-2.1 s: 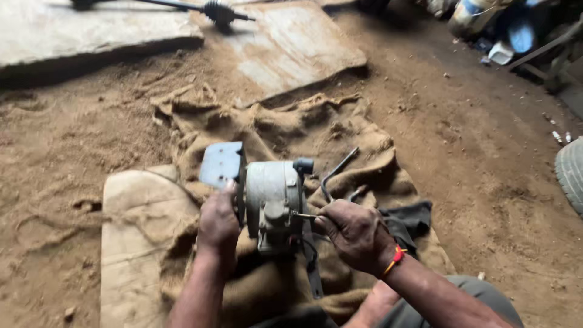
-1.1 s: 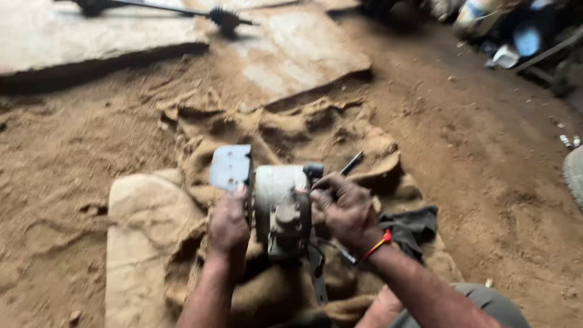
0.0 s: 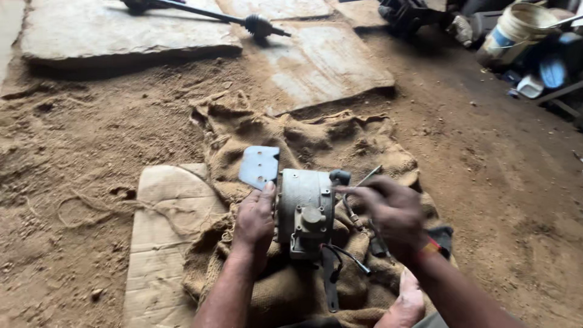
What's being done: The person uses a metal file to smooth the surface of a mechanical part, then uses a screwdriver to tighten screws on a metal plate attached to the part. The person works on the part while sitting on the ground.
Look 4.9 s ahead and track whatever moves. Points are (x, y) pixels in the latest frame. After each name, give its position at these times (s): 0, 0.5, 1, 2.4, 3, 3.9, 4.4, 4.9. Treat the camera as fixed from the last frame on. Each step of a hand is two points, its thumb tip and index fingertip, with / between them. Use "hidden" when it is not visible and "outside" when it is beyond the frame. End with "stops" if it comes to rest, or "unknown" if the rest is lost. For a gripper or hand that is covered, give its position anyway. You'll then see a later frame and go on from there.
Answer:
grey metal mechanical part with bracket plate: (305, 205) (306, 203) (307, 204) (305, 208) (299, 205) (304, 204) (307, 204) (305, 189)
small thin metal file: (343, 190) (377, 201) stops
dark grey rag: (439, 239) (439, 239) (408, 207) (280, 314) (296, 323) outside outside outside
left hand: (266, 185)/(280, 199) (270, 186)/(286, 195) (271, 185)/(286, 193) (275, 189)/(284, 197) (266, 184)/(273, 198) (289, 232)/(262, 202) outside outside
right hand: (358, 192)/(352, 198) (391, 208)/(391, 204) (412, 186)/(414, 182) (288, 315)/(282, 301) (307, 204)/(295, 193) (330, 204)/(313, 182) (328, 202)/(313, 186) (329, 182)/(315, 165)

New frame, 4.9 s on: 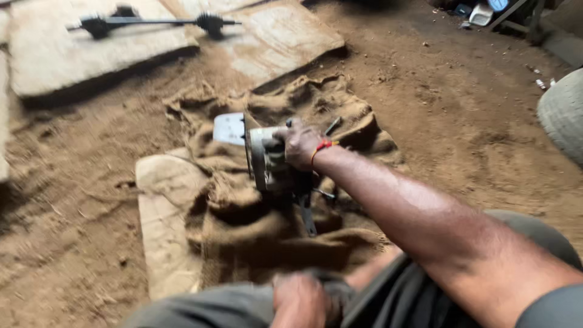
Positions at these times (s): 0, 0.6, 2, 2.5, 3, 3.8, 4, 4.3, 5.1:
dark grey rag: (330, 287) (286, 228) (333, 202) hidden hidden (258, 152) (260, 140) (255, 129) (261, 145)
left hand: (330, 291)/(310, 295) (284, 228)/(273, 230) (288, 185)/(260, 152) (293, 189)/(267, 156) (289, 190)/(264, 157) (289, 184)/(265, 161) (287, 187)/(265, 154) (288, 190)/(266, 157) (286, 193)/(257, 173)
right hand: (285, 144)/(274, 135) (291, 160)/(276, 152) (340, 194)/(343, 189) (343, 131)/(345, 127) (349, 97)/(349, 97) (266, 150)/(267, 144) (263, 133)/(264, 129) (256, 119)/(258, 115) (265, 150)/(253, 153)

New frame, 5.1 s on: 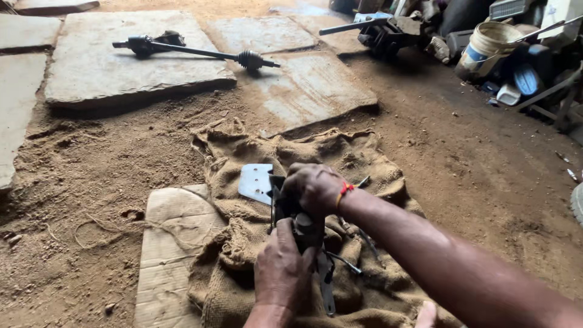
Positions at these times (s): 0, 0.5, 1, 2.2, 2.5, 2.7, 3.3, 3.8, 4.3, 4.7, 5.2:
grey metal mechanical part with bracket plate: (296, 208) (297, 202) (300, 212) (309, 195) (312, 194) (310, 191) (307, 200) (316, 197) (314, 197) stops
small thin metal file: (376, 212) (376, 212) (376, 212) (376, 212) (376, 212) (376, 212) (376, 212) (363, 208) (357, 182) (317, 188) (317, 202)
dark grey rag: (293, 191) (276, 168) (297, 200) (388, 156) (391, 130) (444, 92) (404, 204) (436, 223) stops
left hand: (312, 251)/(284, 221) (319, 248)/(295, 214) (316, 251)/(292, 220) (311, 235)/(285, 215) (295, 220)/(288, 198) (278, 212)/(281, 188) (292, 200)/(279, 198) (297, 199)/(285, 200) (289, 194)/(287, 199) (292, 194)/(288, 197) (286, 194)/(283, 199)
right hand: (298, 199)/(283, 199) (287, 178)/(288, 178) (305, 226)/(302, 204) (341, 199)/(331, 181) (346, 195)/(339, 181) (342, 208)/(340, 191) (362, 240)/(358, 243) (354, 214)/(365, 210) (370, 188)/(363, 188) (330, 201)/(318, 194) (335, 225)/(323, 206)

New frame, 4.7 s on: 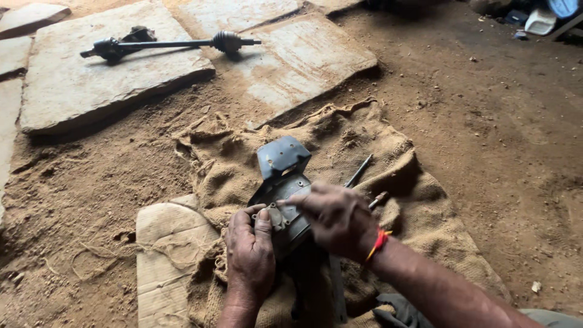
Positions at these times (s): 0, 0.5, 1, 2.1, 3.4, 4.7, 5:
small thin metal file: (287, 202) (290, 219) (292, 217) (277, 205) (305, 179) (294, 245) (295, 237)
right hand: (308, 212)/(293, 206) (319, 238)/(302, 218) (314, 236)/(297, 216) (290, 219)/(280, 204) (315, 175)/(317, 183) (309, 249)/(305, 241) (311, 243)/(305, 232)

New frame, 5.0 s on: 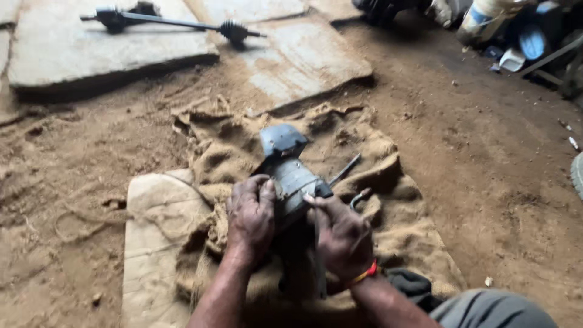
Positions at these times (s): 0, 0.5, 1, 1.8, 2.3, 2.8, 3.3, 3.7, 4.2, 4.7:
grey metal mechanical part with bracket plate: (293, 186) (293, 187) (301, 180) (303, 181) (305, 182) (305, 184) (297, 182) (302, 186) (305, 184) (297, 183)
small thin metal file: (309, 198) (338, 178) (322, 193) (326, 184) (330, 185) (331, 186) (321, 183) (335, 177) (335, 178) (316, 173)
left hand: (267, 187)/(263, 182) (278, 188)/(267, 192) (285, 186)/(275, 191) (280, 187)/(272, 188) (281, 187)/(274, 187) (280, 188)/(273, 188) (274, 188)/(268, 188) (281, 189)/(276, 192) (280, 190)/(274, 190) (276, 188)/(271, 187)
right hand: (314, 212)/(309, 203) (355, 178)/(347, 178) (333, 187)/(326, 187) (333, 180)/(327, 181) (331, 182)/(326, 181) (334, 180)/(330, 179) (334, 180)/(328, 180) (342, 172)/(337, 171) (336, 172)/(331, 172) (327, 175)/(322, 177)

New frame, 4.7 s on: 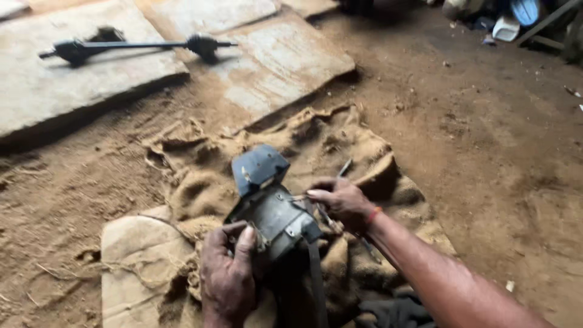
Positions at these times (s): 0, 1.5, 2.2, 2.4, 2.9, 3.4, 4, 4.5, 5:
small thin metal file: (302, 196) (303, 191) (292, 205) (304, 208) (310, 210) (301, 223) (325, 202) (312, 206) (321, 209)
right hand: (314, 197)/(310, 200) (313, 190)/(309, 190) (301, 201)/(298, 202) (309, 200)/(305, 203) (312, 204)/(306, 203) (308, 215)/(304, 218) (323, 194)/(318, 195) (323, 199)/(320, 202) (322, 199)/(319, 202)

